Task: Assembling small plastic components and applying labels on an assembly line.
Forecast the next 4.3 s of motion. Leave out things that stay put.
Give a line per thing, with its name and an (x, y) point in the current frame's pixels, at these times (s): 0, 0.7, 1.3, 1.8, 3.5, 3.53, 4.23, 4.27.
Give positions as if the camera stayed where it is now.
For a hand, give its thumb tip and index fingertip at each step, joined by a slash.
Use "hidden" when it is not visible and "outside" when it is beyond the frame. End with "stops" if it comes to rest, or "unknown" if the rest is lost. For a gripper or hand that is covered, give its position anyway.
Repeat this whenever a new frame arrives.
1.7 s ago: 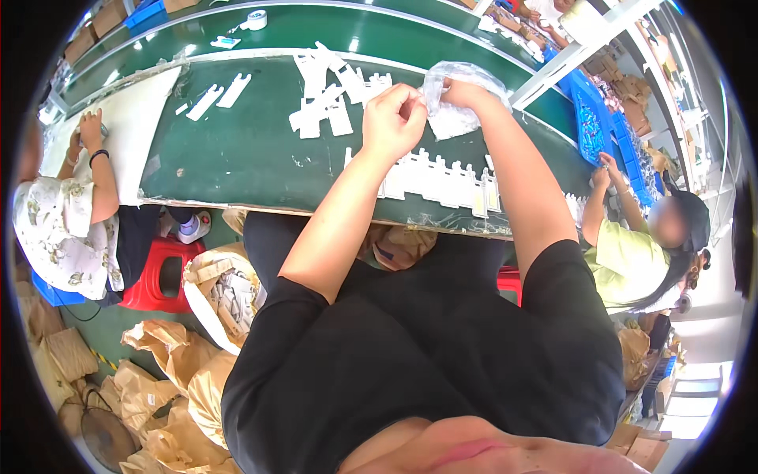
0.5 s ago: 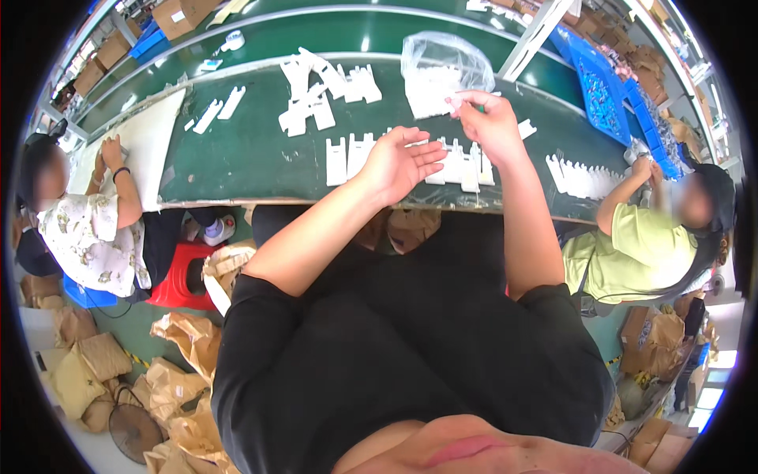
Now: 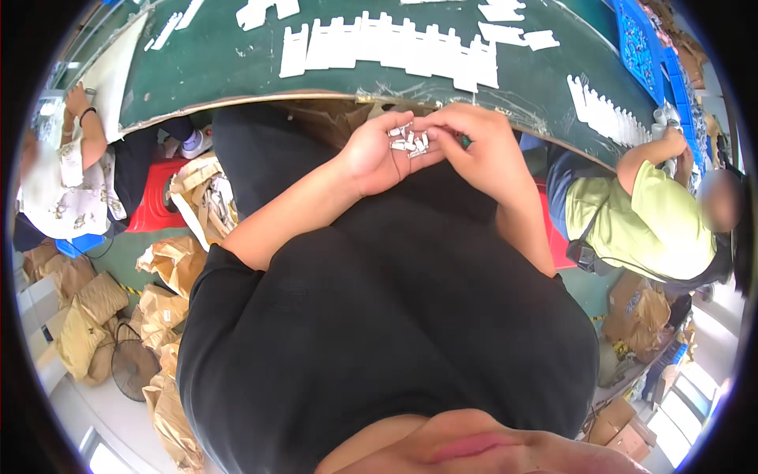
bunch of small white plastic parts: (410, 141) (398, 147) (393, 145) (386, 132) (393, 137) stops
left hand: (406, 114)/(436, 121) (397, 121)/(427, 131) (394, 120)/(423, 130) (385, 106)/(417, 113) (387, 113)/(410, 120) stops
right hand: (437, 135)/(424, 121) (422, 159)/(418, 151) (426, 151)/(422, 144) (467, 97)/(469, 91) (492, 56)/(489, 51) stops

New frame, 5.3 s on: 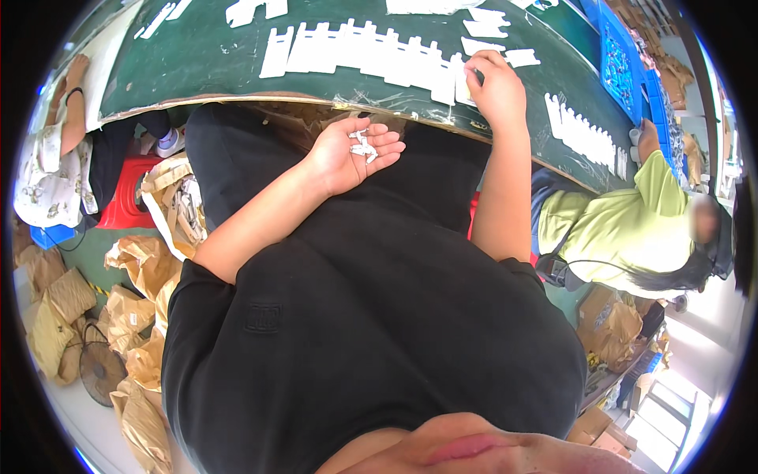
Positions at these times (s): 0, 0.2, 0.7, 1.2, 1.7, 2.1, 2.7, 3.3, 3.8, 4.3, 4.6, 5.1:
right hand: (470, 71)/(470, 68) (470, 73)/(470, 70) (469, 72)/(470, 70) (467, 73)/(471, 71) (468, 73)/(472, 68) (470, 75)/(478, 70) (467, 76)/(472, 73) (468, 74)/(476, 69) (392, 154)/(386, 143) (386, 151)/(385, 145) (402, 129)/(402, 123) (410, 125)/(407, 114)

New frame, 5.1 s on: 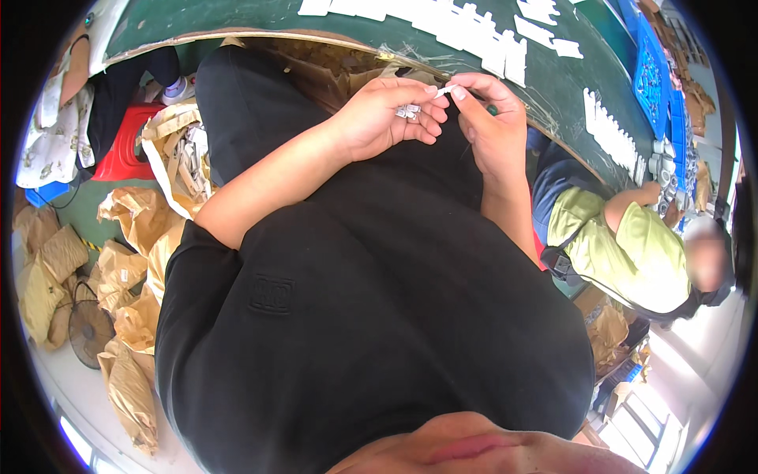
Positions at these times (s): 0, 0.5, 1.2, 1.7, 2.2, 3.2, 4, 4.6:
bunch of small white plastic parts: (407, 111) (408, 113) (410, 125) (405, 122) (389, 113) (413, 107) (414, 117) (410, 116)
small white plastic clip: (442, 91) (441, 95) (441, 112) (433, 107) (412, 91) (437, 89) (439, 96) (435, 81)
small white plastic clip: hidden hidden hidden (457, 104) (435, 101) hidden hidden hidden
left hand: (428, 88)/(443, 103) (427, 88)/(444, 105) (435, 105)/(441, 124) (422, 99)/(435, 117) (401, 85)/(423, 97) (426, 81)/(445, 100) (432, 92)/(446, 105) (423, 84)/(445, 88)
right hand: (458, 90)/(455, 78) (457, 89)/(450, 82) (454, 105)/(443, 104) (457, 112)/(459, 100) (444, 110)/(442, 99) (504, 44)/(507, 41) (496, 42)/(497, 37) (447, 91)/(446, 77)

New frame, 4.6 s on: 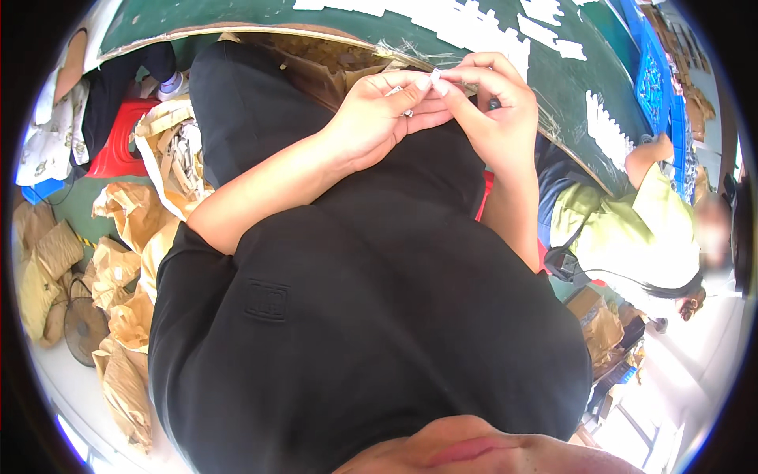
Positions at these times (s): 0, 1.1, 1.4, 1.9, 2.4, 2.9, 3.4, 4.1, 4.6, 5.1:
bunch of small white plastic parts: (407, 113) (374, 95) (373, 95) (371, 93) (379, 88) (378, 93) (369, 90) stops
left hand: (422, 80)/(445, 84) (389, 67)/(411, 77) (388, 67)/(410, 77) (379, 62)/(409, 78) (356, 36)/(418, 65) (361, 41)/(421, 70) (363, 46)/(411, 65) (369, 43)/(409, 57) (366, 42)/(417, 59) (349, 34)/(409, 59)
right hand: (447, 87)/(447, 73) (486, 24)/(491, 20) (487, 24)/(491, 22) (484, 27)/(486, 26) (422, 75)/(420, 66) (402, 103)/(402, 92) (446, 39)/(446, 29) (468, 17)/(469, 17) (462, 12)/(466, 8) (389, 83)/(382, 72)

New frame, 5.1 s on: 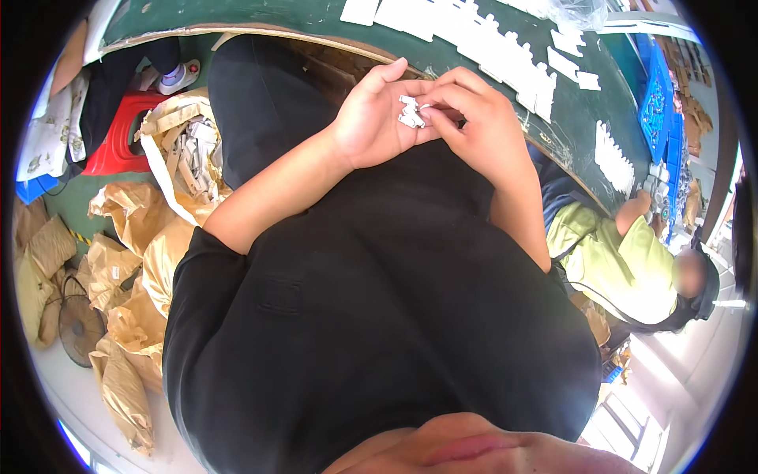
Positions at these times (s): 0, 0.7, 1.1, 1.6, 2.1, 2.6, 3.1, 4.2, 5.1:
bunch of small white plastic parts: (411, 113) (393, 102) (396, 104) (395, 102) (397, 106) (398, 115) (394, 117) (385, 104) (395, 120)
left hand: (401, 57)/(454, 90) (389, 58)/(435, 67) (395, 61)/(439, 75) (397, 61)/(440, 76) (395, 60)/(444, 76) (385, 57)/(445, 83) (401, 84)/(425, 97) (369, 55)/(419, 75) (383, 60)/(434, 88)
right hand: (432, 111)/(428, 100) (479, 67)/(481, 57) (491, 29)/(495, 23) (485, 26)/(488, 22) (484, 29)/(486, 25) (407, 107)/(408, 100) (468, 29)/(472, 21) (464, 18)/(469, 13) (405, 113)/(406, 108)

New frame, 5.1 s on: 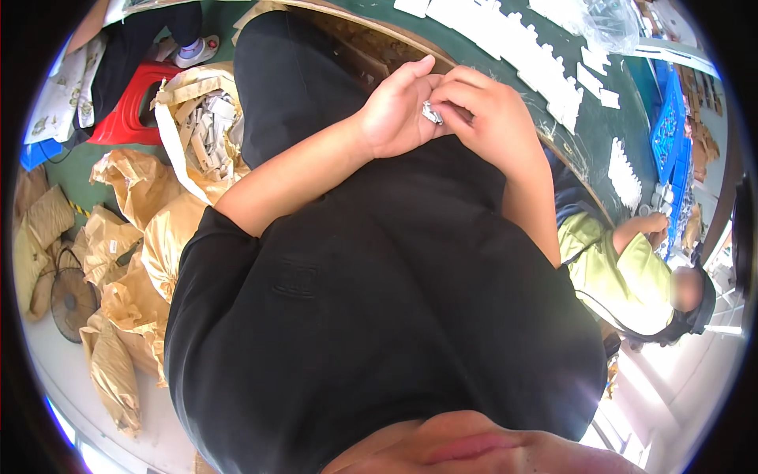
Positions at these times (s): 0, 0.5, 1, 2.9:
bunch of small white plastic parts: (431, 114) (412, 106) hidden (410, 105)
left hand: (428, 54)/(471, 87) (432, 66)/(449, 82) (439, 74)/(449, 89) (420, 66)/(432, 85)
right hand: (442, 108)/(444, 103) (458, 89)/(464, 85) (455, 86)/(455, 83) (490, 10)/(494, 8)

